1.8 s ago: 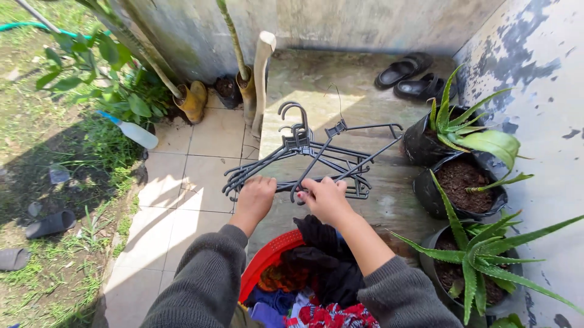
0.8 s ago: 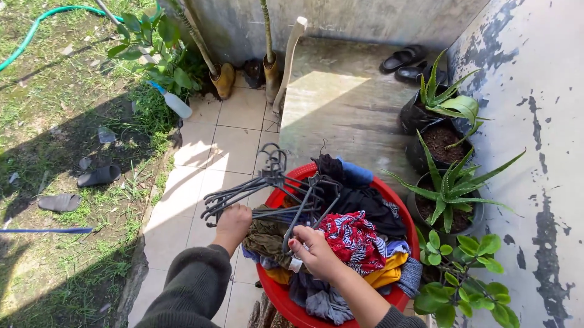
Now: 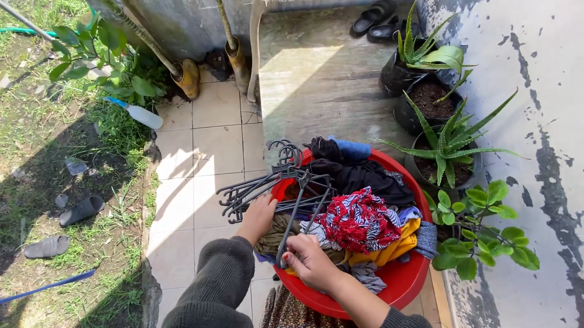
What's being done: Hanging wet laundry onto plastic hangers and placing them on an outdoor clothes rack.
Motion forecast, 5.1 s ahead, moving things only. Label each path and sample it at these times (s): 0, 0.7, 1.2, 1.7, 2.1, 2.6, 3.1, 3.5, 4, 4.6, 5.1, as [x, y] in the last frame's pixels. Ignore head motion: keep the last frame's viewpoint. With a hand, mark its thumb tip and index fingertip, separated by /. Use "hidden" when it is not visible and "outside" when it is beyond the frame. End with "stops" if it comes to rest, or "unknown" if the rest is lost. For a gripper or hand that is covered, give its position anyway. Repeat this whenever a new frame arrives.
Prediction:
bunch of black plastic hangers: [276, 185] [288, 191] stops
black hanger with wire hook: [306, 208] [360, 230] [363, 255] [400, 230] [418, 227] [412, 203] [524, 190] outside [394, 228] [438, 211] [429, 224]
light grey T-shirt: [315, 232] [315, 232] [330, 255] [332, 253] [373, 281] outside outside outside [374, 299] [392, 304] [397, 321]
left hand: [268, 211]/[271, 204] [313, 251]/[319, 245] [316, 237]/[319, 229] [314, 244]/[313, 239] [340, 246]/[339, 245] [368, 253]/[380, 257] [295, 220]/[288, 208] [383, 302]/[381, 231] [309, 226]/[343, 220] [370, 265]/[358, 246] [392, 276]/[389, 249]
right hand: [284, 254]/[289, 253] [326, 277]/[329, 270] [400, 265]/[398, 258] [432, 269]/[427, 271] [397, 279]/[418, 274] [378, 267]/[396, 248] [456, 248]/[482, 249] [528, 210]/[570, 214] [373, 273]/[385, 259] [407, 230]/[419, 234] [405, 229]/[419, 229]

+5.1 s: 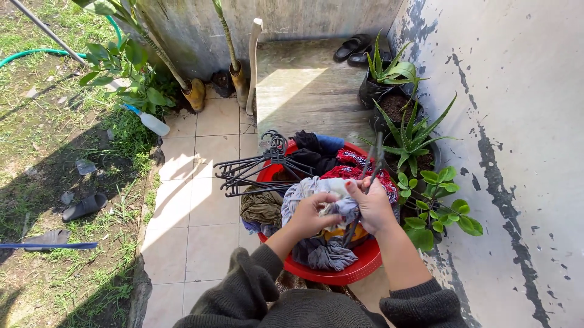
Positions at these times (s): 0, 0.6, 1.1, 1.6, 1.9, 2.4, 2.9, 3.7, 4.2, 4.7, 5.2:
black hanger with wire hook: [370, 178] [377, 170] [363, 157] [451, 130] [438, 139] [375, 203] [375, 216] [331, 204] [324, 168] [321, 159] [314, 182]
light grey T-shirt: [318, 200] [325, 202] [319, 180] [337, 171] [321, 196] [309, 208] [303, 219] [302, 221] [307, 220] [303, 225] [304, 226]
left hand: [341, 220]/[339, 200] [316, 195]/[314, 184] [312, 199]/[311, 192] [304, 173]/[308, 173] [304, 165]/[297, 149] [280, 186]/[284, 187] [279, 202]/[283, 198] [290, 203]/[294, 180] [296, 186]/[295, 186] [293, 180]/[295, 189] [274, 197]/[272, 206]
right hand: [351, 182]/[363, 184] [360, 193]/[374, 188] [350, 183]/[363, 179] [399, 163]/[414, 163] [405, 169]/[419, 161] [362, 207]/[370, 199] [362, 214]/[365, 207] [355, 209]/[353, 199] [335, 218]/[337, 205] [327, 235]/[330, 218] [371, 202]/[374, 203]

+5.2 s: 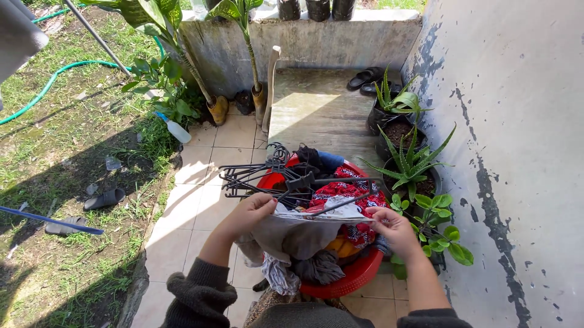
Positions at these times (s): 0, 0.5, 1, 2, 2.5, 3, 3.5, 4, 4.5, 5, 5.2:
black hanger with wire hook: [315, 193] [307, 200] [299, 205] [300, 184] [294, 184] [281, 201] [291, 243] [272, 317] outside outside outside
light grey T-shirt: [301, 235] [308, 240] [305, 242] [304, 229] [290, 233] [274, 262] [275, 300] outside outside outside outside
left hand: [275, 202]/[273, 211] [254, 209]/[251, 221] [265, 215]/[260, 225] [252, 200]/[255, 192] [242, 204]/[244, 189] [200, 220]/[208, 224] [196, 239]/[205, 243] [153, 303]/[169, 309] outside outside outside
right hand: [371, 222]/[373, 223] [393, 218]/[393, 216] [409, 212]/[405, 186] [375, 203]/[370, 193] [366, 197]/[363, 197] [378, 237]/[362, 233] [382, 300]/[367, 292] outside outside outside outside

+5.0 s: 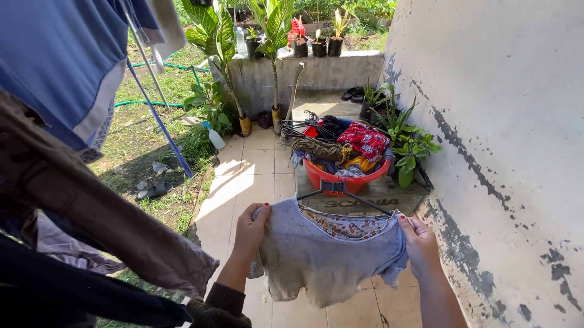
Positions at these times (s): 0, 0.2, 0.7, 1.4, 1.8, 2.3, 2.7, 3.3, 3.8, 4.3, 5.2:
black hanger with wire hook: [333, 194] [327, 215] [329, 269] outside outside outside outside hidden hidden hidden hidden
light grey T-shirt: [328, 255] [322, 266] outside outside outside outside outside outside hidden hidden hidden
left hand: [267, 205]/[270, 210] [254, 224]/[261, 227] [246, 275]/[252, 278] outside outside outside outside unknown
right hand: [403, 218]/[395, 221] [401, 244]/[392, 247] [415, 313]/[405, 314] outside outside outside outside unknown

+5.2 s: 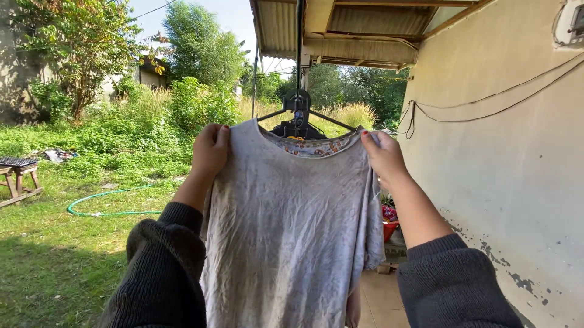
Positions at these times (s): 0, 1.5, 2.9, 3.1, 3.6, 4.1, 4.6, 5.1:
light grey T-shirt: [290, 228] [220, 256] hidden hidden hidden hidden hidden hidden
left hand: [227, 126]/[225, 130] outside/[383, 327] [371, 232]/[371, 235] [371, 220]/[370, 223] [370, 207]/[369, 210] [365, 193]/[365, 195] [361, 195]/[360, 196] [359, 197]/[359, 198]
right hand: [363, 134]/[362, 141] [412, 325]/[410, 324] [390, 231]/[388, 233] [387, 219]/[385, 219] [385, 204]/[384, 205] [377, 193]/[376, 195] [377, 200]/[376, 202] [368, 204]/[367, 202]

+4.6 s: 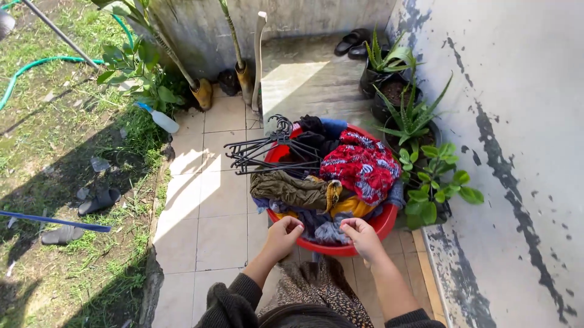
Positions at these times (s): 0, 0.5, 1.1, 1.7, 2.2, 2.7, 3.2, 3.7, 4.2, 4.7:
black plastic hanger: hidden hidden hidden [288, 160] [342, 174] [366, 170] [348, 169] [349, 164] [417, 102] [359, 137]
olive green garment with yellow trim: [292, 191] [290, 180] [296, 191] [299, 184] [312, 176] [289, 187] [320, 174] [310, 188] [349, 158] [335, 162]
left hand: [301, 225]/[300, 225] [300, 202]/[299, 202] [261, 174]/[255, 159] [244, 165]/[250, 162] [299, 157]/[296, 140] [314, 197]/[315, 193] [309, 144]/[312, 140] [271, 198]/[268, 179] [259, 178]/[264, 162] [325, 159]/[318, 138]
right hand: [344, 224]/[342, 223] [324, 204]/[324, 190] [319, 226]/[314, 217] [339, 186]/[340, 176] [367, 180]/[369, 185] [378, 194]/[374, 203] [328, 223]/[342, 197] [341, 205]/[346, 203] [399, 168]/[404, 164] [357, 182]/[367, 179]

